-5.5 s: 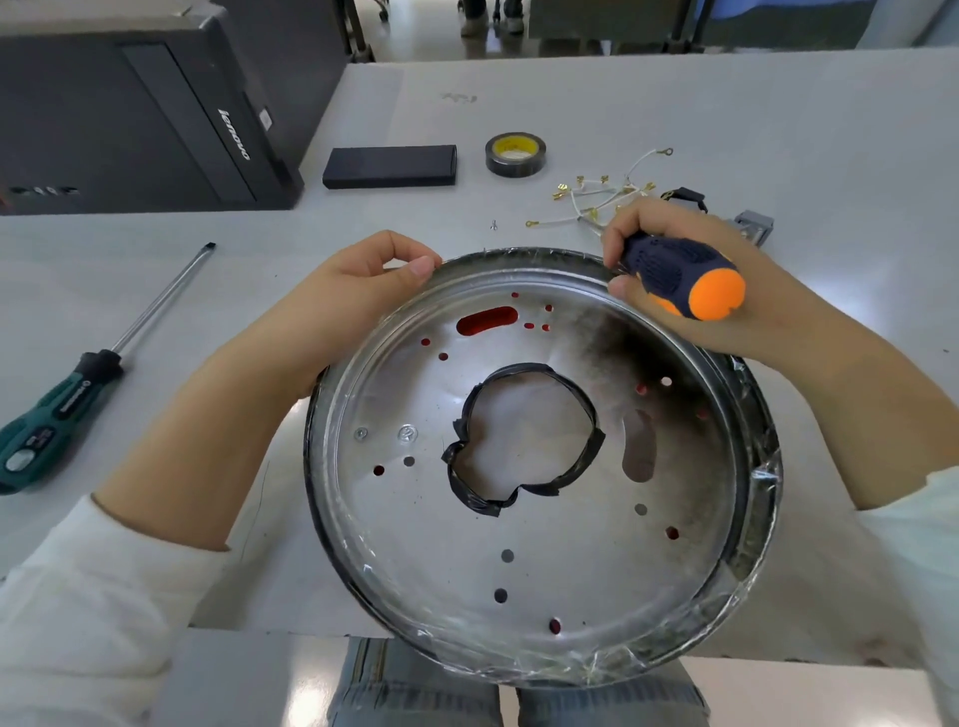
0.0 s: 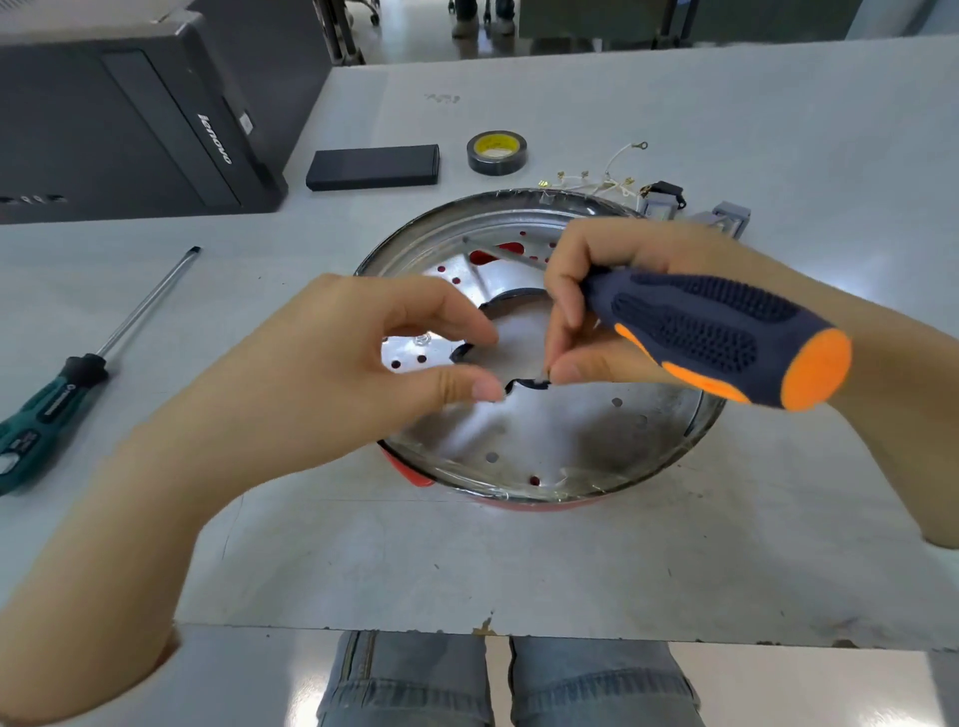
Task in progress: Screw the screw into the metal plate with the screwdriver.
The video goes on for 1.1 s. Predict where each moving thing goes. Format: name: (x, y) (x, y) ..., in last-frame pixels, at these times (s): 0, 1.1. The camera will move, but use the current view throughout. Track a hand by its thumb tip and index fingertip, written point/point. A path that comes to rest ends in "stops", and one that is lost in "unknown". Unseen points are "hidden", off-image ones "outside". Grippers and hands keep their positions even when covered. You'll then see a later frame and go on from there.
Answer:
navy and orange screwdriver: (674, 319) (484, 355)
left hand: (529, 404)/(502, 350) (509, 204)/(554, 216)
right hand: (548, 369)/(571, 323) (513, 367)/(429, 276)

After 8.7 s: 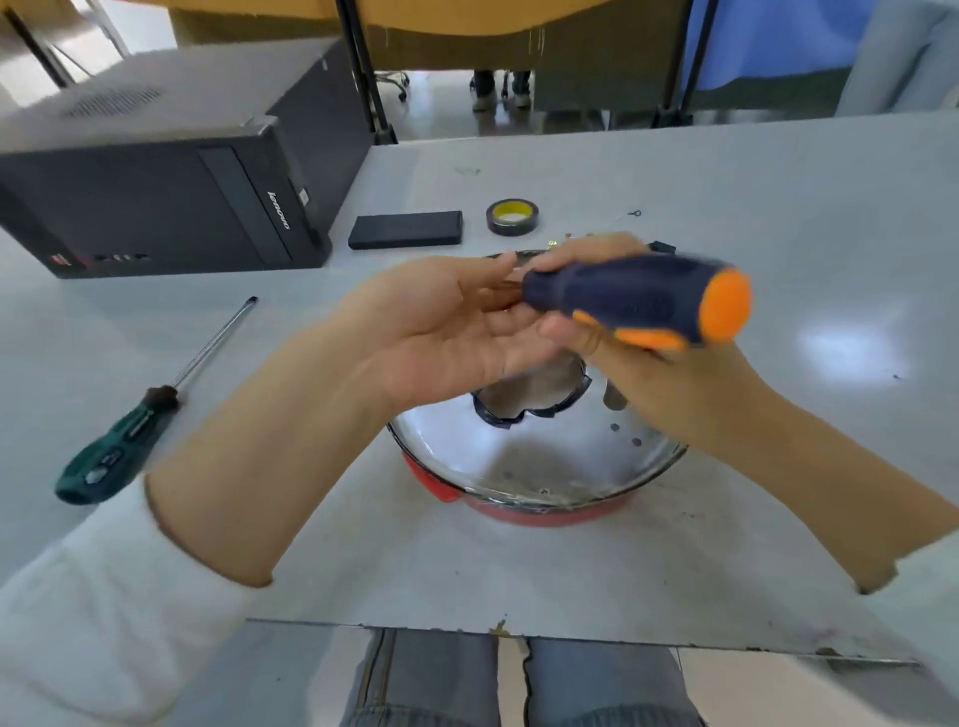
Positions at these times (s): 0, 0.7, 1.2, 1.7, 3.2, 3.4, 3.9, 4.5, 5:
navy and orange screwdriver: (607, 294) (655, 86) (586, 155) (582, 149) (580, 162) (582, 163) (574, 176) (561, 184) (539, 192)
left hand: (535, 269)/(569, 280) (547, 407)/(576, 405) (588, 461)/(606, 453) (582, 464)/(587, 469) (583, 461)/(599, 454) (585, 466)/(595, 456) (558, 462)/(582, 462) (564, 467)/(574, 452) (556, 463)/(592, 445)
right hand: (533, 308)/(516, 282) (631, 79)/(604, 133) (569, 160)/(553, 207) (561, 169)/(545, 197) (560, 187)/(527, 222) (567, 189)/(535, 227) (519, 253)/(523, 211) (518, 266)/(518, 199) (549, 265)/(497, 235)

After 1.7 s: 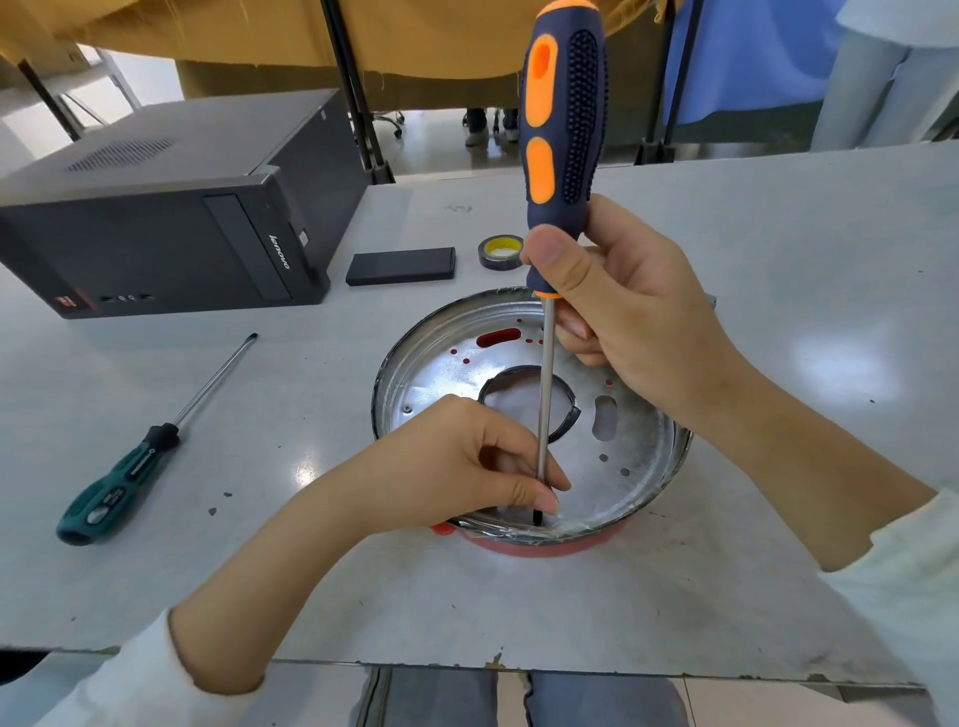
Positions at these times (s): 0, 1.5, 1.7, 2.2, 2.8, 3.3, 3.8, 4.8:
navy and orange screwdriver: (556, 210) (555, 221) (557, 222) (551, 231) (539, 240) (520, 247) (516, 243) (523, 238)
left hand: (570, 495)/(572, 501) (569, 492)/(585, 485) (571, 497)/(581, 487) (548, 493)/(570, 493) (554, 498)/(563, 482) (545, 494)/(579, 476) (539, 480)/(575, 487) (543, 467)/(582, 470)
right hand: (537, 230)/(525, 251) (536, 246)/(508, 276) (542, 248)/(515, 281) (500, 307)/(504, 269) (499, 320)/(496, 264) (527, 317)/(480, 291) (509, 315)/(477, 278) (517, 288)/(463, 285)

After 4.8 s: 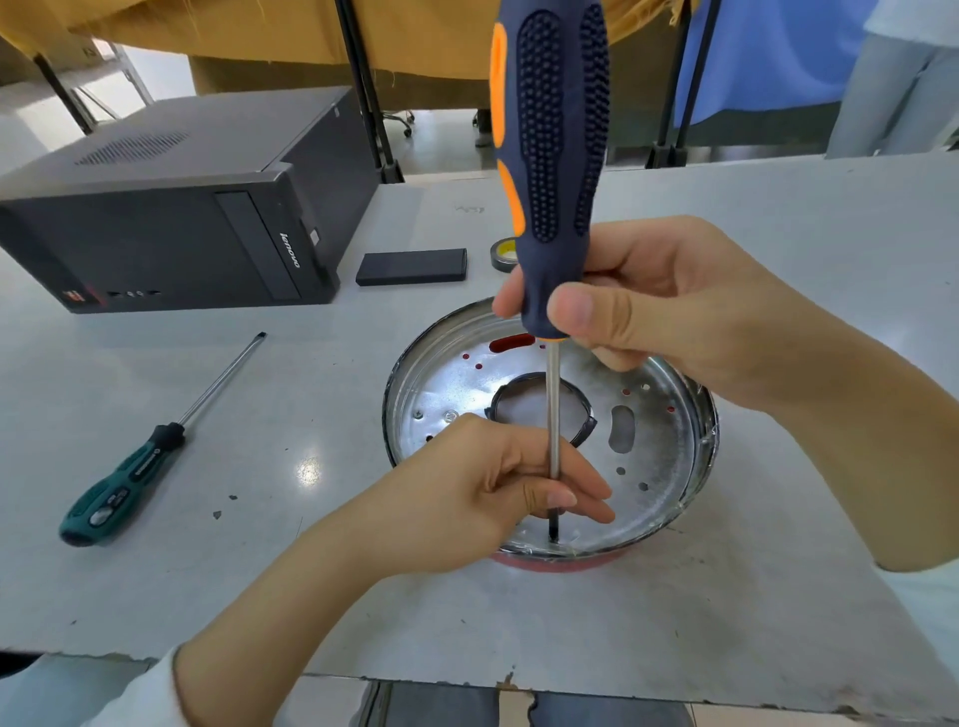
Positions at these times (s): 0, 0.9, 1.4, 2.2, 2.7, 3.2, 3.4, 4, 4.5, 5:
navy and orange screwdriver: (550, 243) (585, 237) (547, 248) (546, 263) (547, 259) (523, 273) (538, 265) (519, 281) (575, 264) (535, 269)
left hand: (561, 481)/(602, 485) (559, 465)/(608, 461) (567, 483)/(588, 475) (568, 487)/(607, 489) (541, 478)/(601, 487) (543, 482)/(606, 475) (573, 496)/(595, 476) (544, 486)/(605, 495) (578, 488)/(603, 486) (550, 477)/(590, 491)
right hand: (548, 297)/(489, 292) (532, 333)/(545, 286) (546, 312)/(492, 274) (531, 344)/(487, 304) (491, 357)/(499, 315) (496, 380)/(481, 342) (491, 365)/(504, 323) (460, 379)/(486, 346) (503, 360)/(543, 320) (499, 367)/(491, 340)

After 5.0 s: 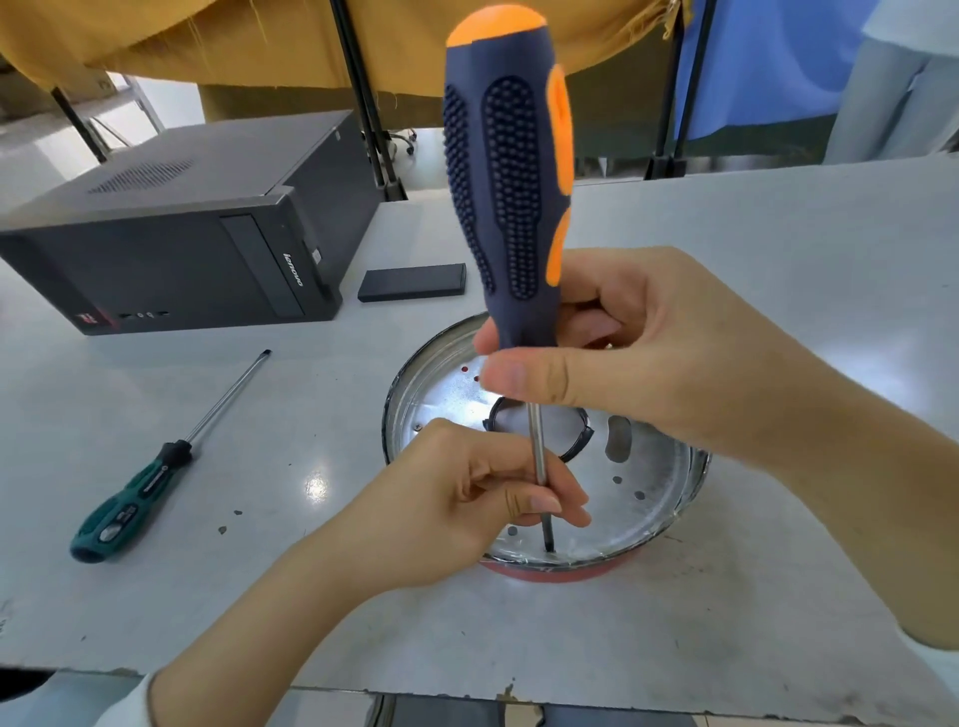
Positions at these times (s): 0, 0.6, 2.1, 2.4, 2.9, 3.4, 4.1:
navy and orange screwdriver: (520, 285) (534, 272) (567, 263) (561, 264) (525, 258) (510, 255) (539, 253)
left hand: (544, 486)/(582, 499) (577, 493)/(598, 482) (558, 507)/(568, 529) (557, 510)/(570, 525) (553, 508)/(562, 530) (549, 511)/(566, 527) (560, 508)/(560, 533)
right hand: (481, 381)/(477, 354) (507, 363)/(480, 337) (546, 347)/(463, 307) (523, 340)/(508, 327) (514, 323)/(439, 302) (468, 321)/(464, 309) (502, 330)/(482, 301)

